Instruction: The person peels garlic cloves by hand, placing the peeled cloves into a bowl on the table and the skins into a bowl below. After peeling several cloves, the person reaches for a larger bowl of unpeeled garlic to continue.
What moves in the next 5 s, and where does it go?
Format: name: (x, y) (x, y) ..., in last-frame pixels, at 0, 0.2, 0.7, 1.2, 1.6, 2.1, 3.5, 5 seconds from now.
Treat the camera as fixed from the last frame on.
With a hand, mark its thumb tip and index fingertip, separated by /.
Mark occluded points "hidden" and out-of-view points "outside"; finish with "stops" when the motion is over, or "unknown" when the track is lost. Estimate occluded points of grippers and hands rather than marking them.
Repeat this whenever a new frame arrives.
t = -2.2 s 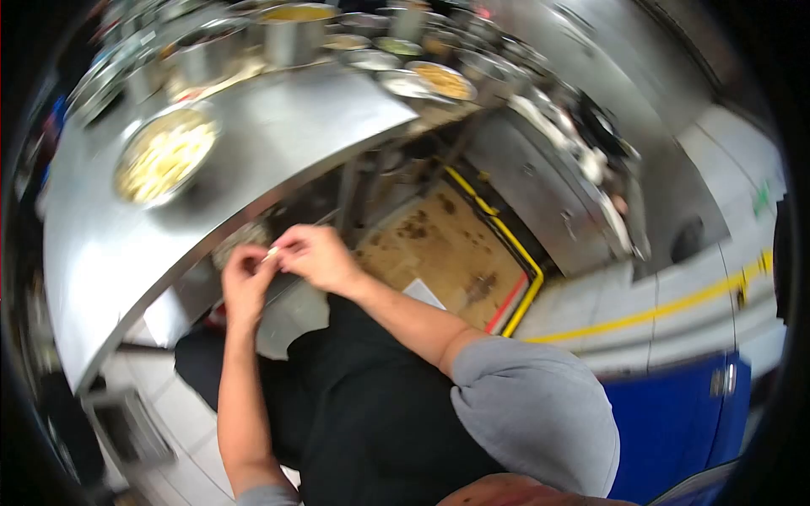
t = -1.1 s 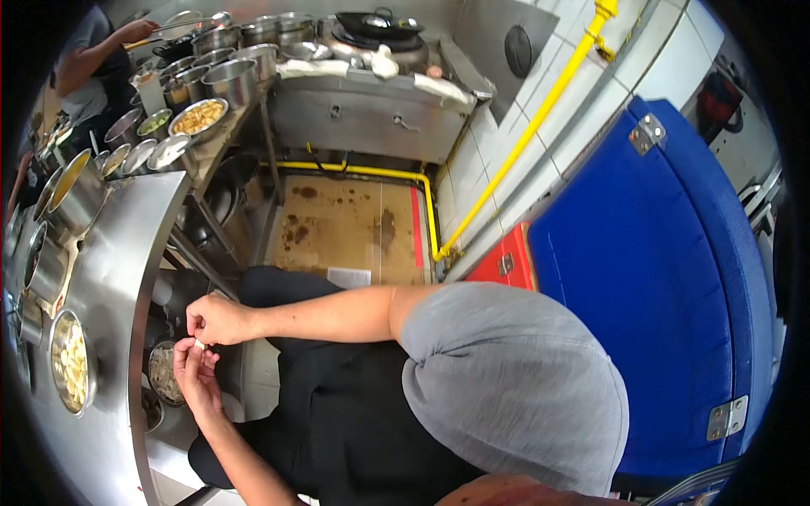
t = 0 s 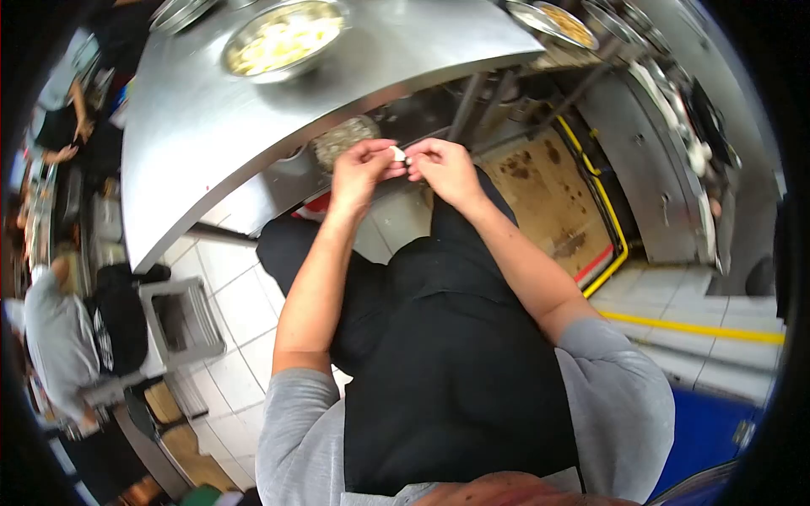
garlic clove: (399, 154) hidden hidden hidden hidden (403, 230) (410, 203) (414, 212)
left hand: (389, 150)/(393, 144) (399, 162)/(397, 159) (339, 243)/(332, 240) (307, 296)/(300, 294) (334, 276)/(327, 273) (400, 229)/(396, 229) (411, 194)/(416, 192) (416, 204)/(417, 201)
right hand: (413, 158)/(407, 156) (398, 168)/(398, 167) (339, 231)/(344, 231) (304, 288)/(307, 286) (335, 265)/(337, 263) (406, 231)/(404, 233) unknown

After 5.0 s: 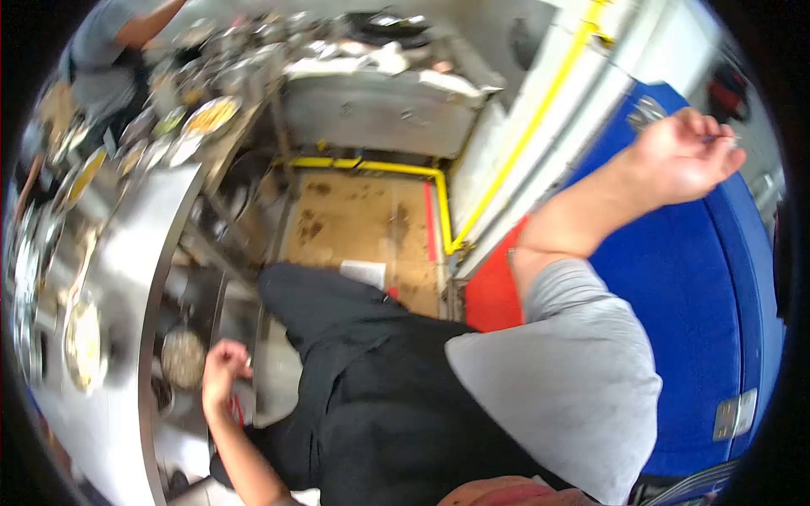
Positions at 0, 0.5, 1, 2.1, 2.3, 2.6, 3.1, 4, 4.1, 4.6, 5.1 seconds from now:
garlic clove: (248, 362) (225, 357) (204, 367) (184, 376) (184, 375) (182, 377) (182, 377) (179, 379) (182, 377) (194, 375) hidden
scrap of garlic skin: (737, 139) (252, 328) hidden hidden hidden hidden hidden hidden hidden hidden hidden
left hand: (242, 356)/(241, 354) (220, 356)/(221, 352) (207, 364)/(204, 364) (184, 378)/(180, 379) (184, 379)/(180, 381) (184, 379)/(180, 381) (182, 381)/(179, 381) (179, 383)/(176, 382) (180, 382)/(177, 382) (192, 376)/(190, 377) (62, 366)/(55, 357)
right hand: (736, 158)/(746, 169) (252, 322)/(247, 328) (209, 361)/(208, 359) (183, 370)/(186, 370) (184, 369)/(186, 370) (182, 369)/(184, 370) (180, 358)/(183, 358) (185, 361)/(180, 359) (187, 359)/(181, 357) (283, 347)/(280, 345) (280, 352)/(280, 350)

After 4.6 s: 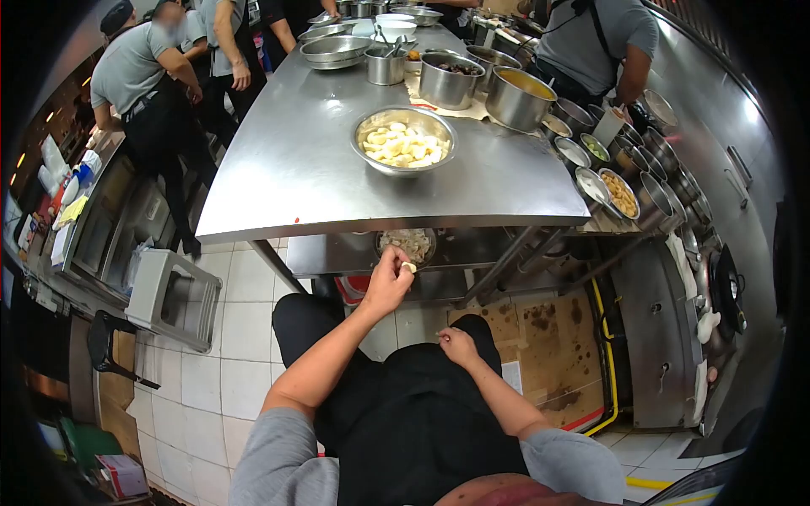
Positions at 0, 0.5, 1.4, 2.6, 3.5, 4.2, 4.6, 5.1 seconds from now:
left hand: (407, 265)/(405, 262) (388, 118)/(392, 107) (396, 297)/(393, 292) (404, 292)/(406, 278) (407, 238)/(405, 235) (404, 236)/(399, 234) stops
right hand: (442, 338)/(442, 334) (435, 334)/(436, 333) (435, 257)/(437, 254) (415, 244)/(408, 234) (413, 241)/(405, 230) (411, 245)/(409, 240) (413, 244)/(413, 240) (407, 241)/(407, 238)

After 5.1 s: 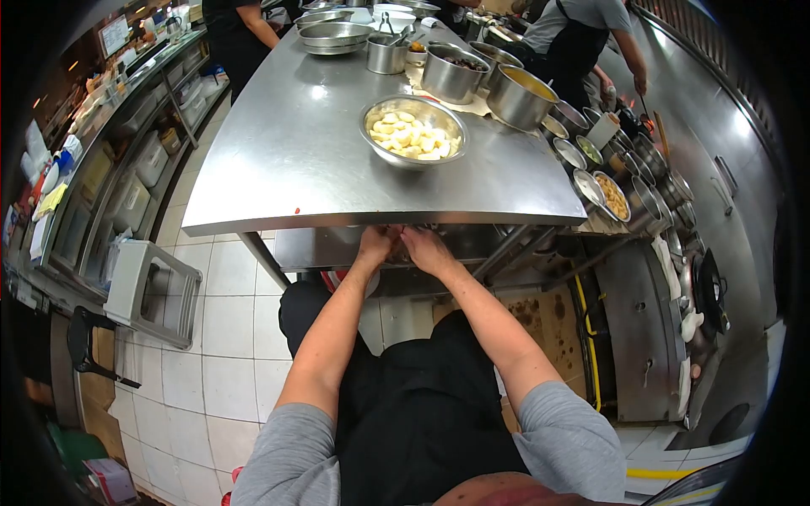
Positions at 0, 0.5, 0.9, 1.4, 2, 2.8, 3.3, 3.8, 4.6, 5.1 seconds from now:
garlic clove: hidden hidden hidden (412, 236) (405, 229) (408, 230) (426, 255) (437, 274) stops
left hand: (398, 228)/(399, 230) (392, 221)/(387, 220) (392, 229)/(396, 230) (409, 235)/(410, 227) (404, 233)/(403, 224) (409, 235)/(414, 226) (424, 261)/(426, 250) (431, 276)/(435, 268) stops
right hand: (405, 236)/(404, 232) (401, 237)/(399, 234) (413, 235)/(412, 231) (415, 237)/(413, 234) (411, 232)/(412, 227) (418, 230)/(414, 226) (436, 254)/(433, 248) (442, 278)/(439, 267) stops

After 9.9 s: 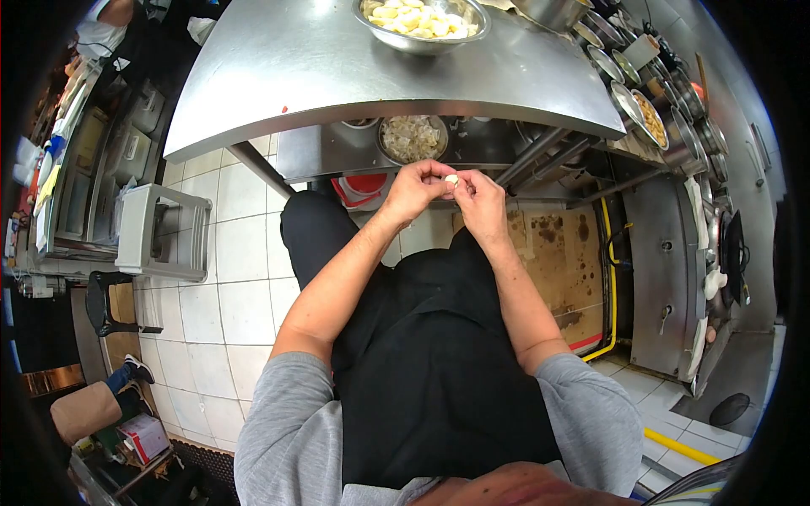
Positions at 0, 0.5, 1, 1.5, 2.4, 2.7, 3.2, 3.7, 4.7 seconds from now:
garlic clove: (452, 178) (450, 177) (451, 186) (450, 180) (445, 169) (441, 165) (445, 171) (439, 169) hidden
left hand: (453, 184)/(453, 174) (451, 183)/(452, 174) (454, 190)/(455, 180) (447, 186)/(451, 173) (447, 174)/(449, 165) (444, 172)/(445, 163) (446, 176)/(445, 167) (436, 168)/(442, 161) (375, 145)/(374, 140)
right hand: (459, 181)/(459, 177) (458, 180)/(459, 176) (460, 195)/(463, 190) (454, 188)/(460, 183) (456, 170)/(454, 174) (446, 172)/(445, 174) (453, 173)/(447, 173) (446, 170)/(442, 169) (432, 138)/(435, 135)

